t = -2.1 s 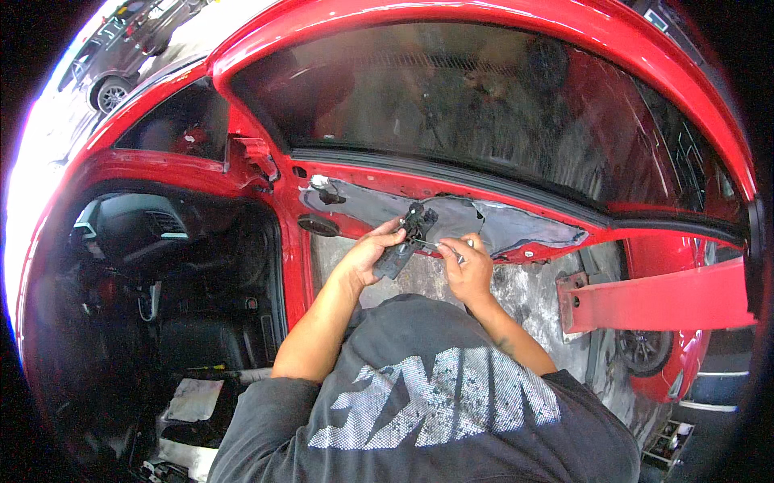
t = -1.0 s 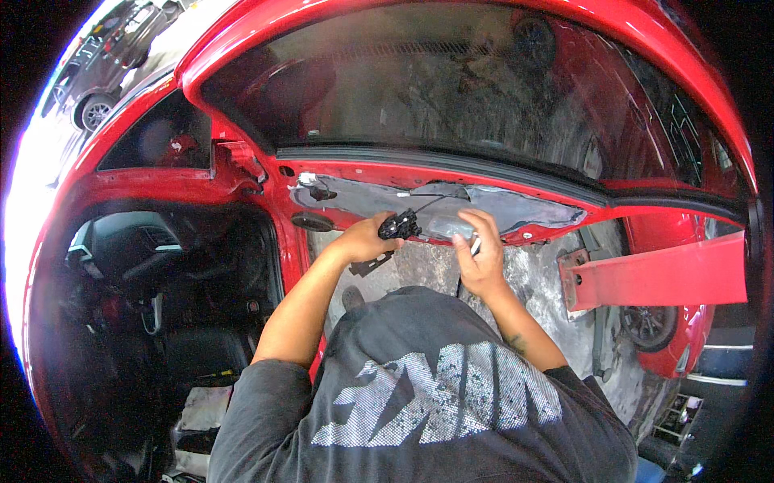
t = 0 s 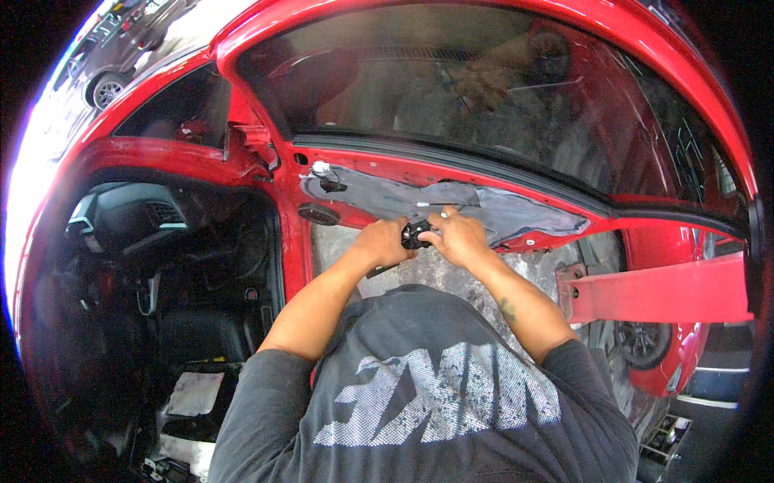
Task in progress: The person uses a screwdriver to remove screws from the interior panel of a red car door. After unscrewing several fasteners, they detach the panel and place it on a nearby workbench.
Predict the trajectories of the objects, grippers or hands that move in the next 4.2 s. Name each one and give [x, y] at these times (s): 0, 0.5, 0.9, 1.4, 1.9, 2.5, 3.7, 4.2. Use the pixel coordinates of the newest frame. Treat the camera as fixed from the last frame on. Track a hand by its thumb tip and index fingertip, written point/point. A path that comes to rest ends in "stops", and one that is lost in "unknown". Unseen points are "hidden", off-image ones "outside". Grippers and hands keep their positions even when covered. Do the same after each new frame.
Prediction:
black door handle assembly: [411, 237] [415, 235] [414, 235] [416, 235] [409, 225] [410, 239] [348, 261] [331, 248]
small white stick: [445, 215] hidden hidden hidden hidden hidden [458, 237] [596, 238]
left hand: [414, 253]/[402, 230] [416, 253]/[403, 230] [416, 253]/[403, 232] [416, 251]/[403, 233] [412, 240]/[394, 223] [423, 247]/[412, 223] [358, 258]/[353, 246] [340, 250]/[331, 240]
right hand: [424, 237]/[434, 224] [426, 239]/[437, 228] [424, 240]/[435, 226] [424, 240]/[437, 226] [425, 231]/[433, 220] [423, 232]/[438, 225] [440, 231]/[436, 209] [568, 236]/[599, 196]

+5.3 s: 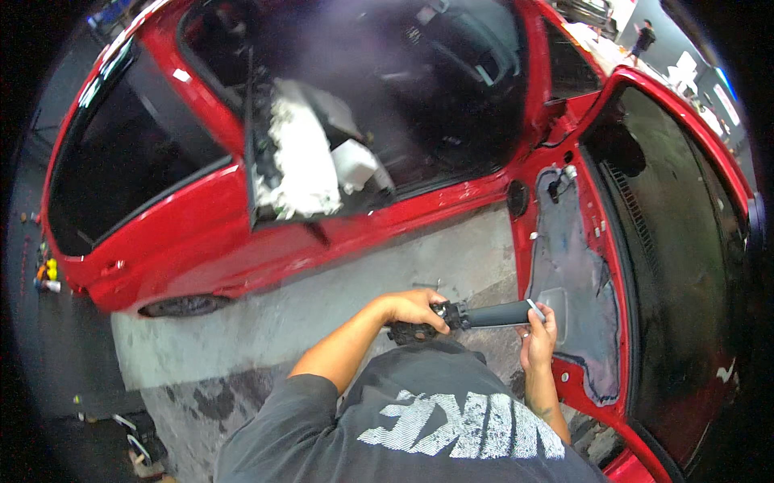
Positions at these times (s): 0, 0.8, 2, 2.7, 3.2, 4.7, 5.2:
black door handle assembly: [426, 322] [233, 401] [126, 416] [110, 395] [104, 387] [63, 269] [65, 252]
black and silver trim piece: [496, 315] [290, 358] [150, 381] [67, 345] [59, 298] [73, 235] [78, 200]
small white stick: [536, 310] [313, 326] [142, 359] hidden hidden hidden hidden
left hand: [444, 333]/[445, 325] [226, 396]/[233, 389] [124, 424]/[122, 414] [134, 406]/[143, 409] [101, 379]/[107, 386] [62, 267]/[64, 266] [65, 250]/[67, 250]
right hand: [531, 309]/[536, 301] [313, 332]/[319, 332] [142, 362]/[145, 362] [64, 329]/[65, 328] [56, 298]/[59, 296] [73, 238]/[73, 235] [78, 205]/[79, 202]

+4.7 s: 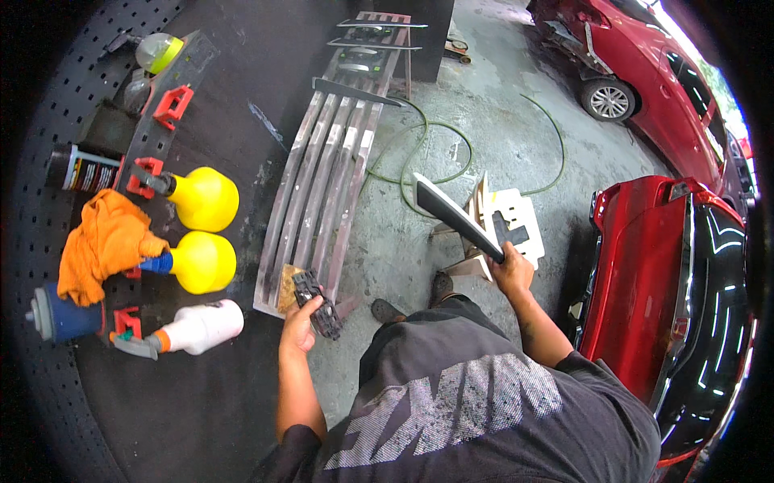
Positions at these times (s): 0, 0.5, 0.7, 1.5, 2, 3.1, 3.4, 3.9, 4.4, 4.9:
black door handle assembly: [317, 304] [351, 234] [364, 207] [331, 149] [339, 114] [355, 69] [349, 73] [351, 56] [355, 46] [359, 48]
black and silver trim piece: [457, 217] [508, 117] [504, 101] [342, 83] [355, 32] [365, 22] [364, 4] [349, 17] [339, 27] [343, 26]
black and silver trim piece: [354, 92] [354, 92] [354, 92] [334, 95] [358, 40] [364, 28] [359, 12] [345, 25] [337, 33] [340, 31]
black and silver trim piece: [373, 46] [373, 46] [373, 46] [373, 46] [353, 46] [364, 39] [349, 26] [338, 37] [331, 48] [332, 47]
black and silver trim piece: [381, 24] [381, 24] [381, 24] [381, 24] [381, 24] [363, 19] [355, 12] [343, 23] [334, 30] [338, 30]
door handle with silver lever: [357, 69] [357, 69] [357, 69] [357, 69] [357, 69] [357, 69] [357, 69] [365, 52] [363, 41] [364, 43]
left hand: [322, 299]/[322, 289] [352, 223]/[353, 220] [359, 191]/[363, 195] [325, 140]/[331, 145] [331, 107]/[335, 113] [344, 63]/[349, 69] [346, 64]/[348, 74] [350, 47]/[349, 57] [344, 43]/[349, 45] [352, 43]/[355, 45]
right hand: [494, 258]/[507, 255] [533, 152]/[545, 153] [534, 138]/[542, 133] [383, 98]/[381, 89] [397, 48]/[397, 41] [403, 30]/[398, 23] [394, 25]/[388, 22] [384, 33]/[380, 32] [381, 39]/[375, 38] [383, 40]/[372, 40]

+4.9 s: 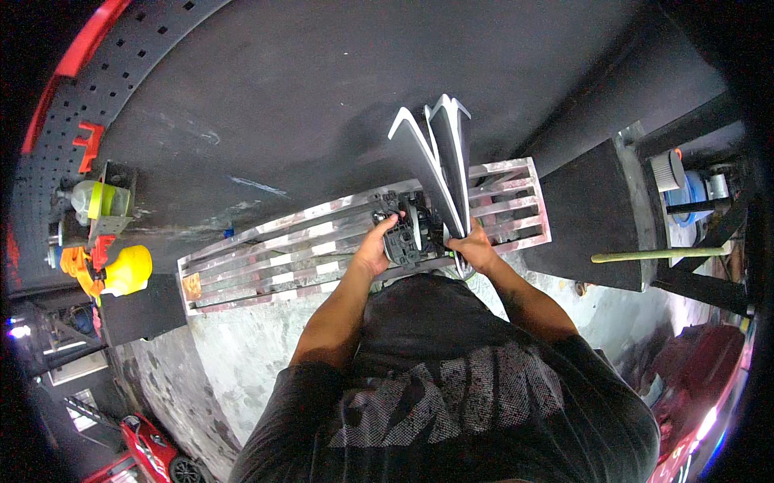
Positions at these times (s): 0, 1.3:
black door handle assembly: [393, 228] [317, 281]
black and silver trim piece: [460, 163] [430, 200]
black and silver trim piece: [450, 164] [416, 210]
black and silver trim piece: [423, 167] [396, 225]
black and silver trim piece: [444, 163] [413, 212]
door handle with silver lever: [405, 231] [329, 268]
door handle with silver lever: [418, 226] [347, 261]
door handle with silver lever: [444, 235] [421, 274]
left hand: [394, 215]/[405, 215] [307, 271]/[322, 261]
right hand: [448, 242]/[456, 220] [443, 283]/[445, 255]

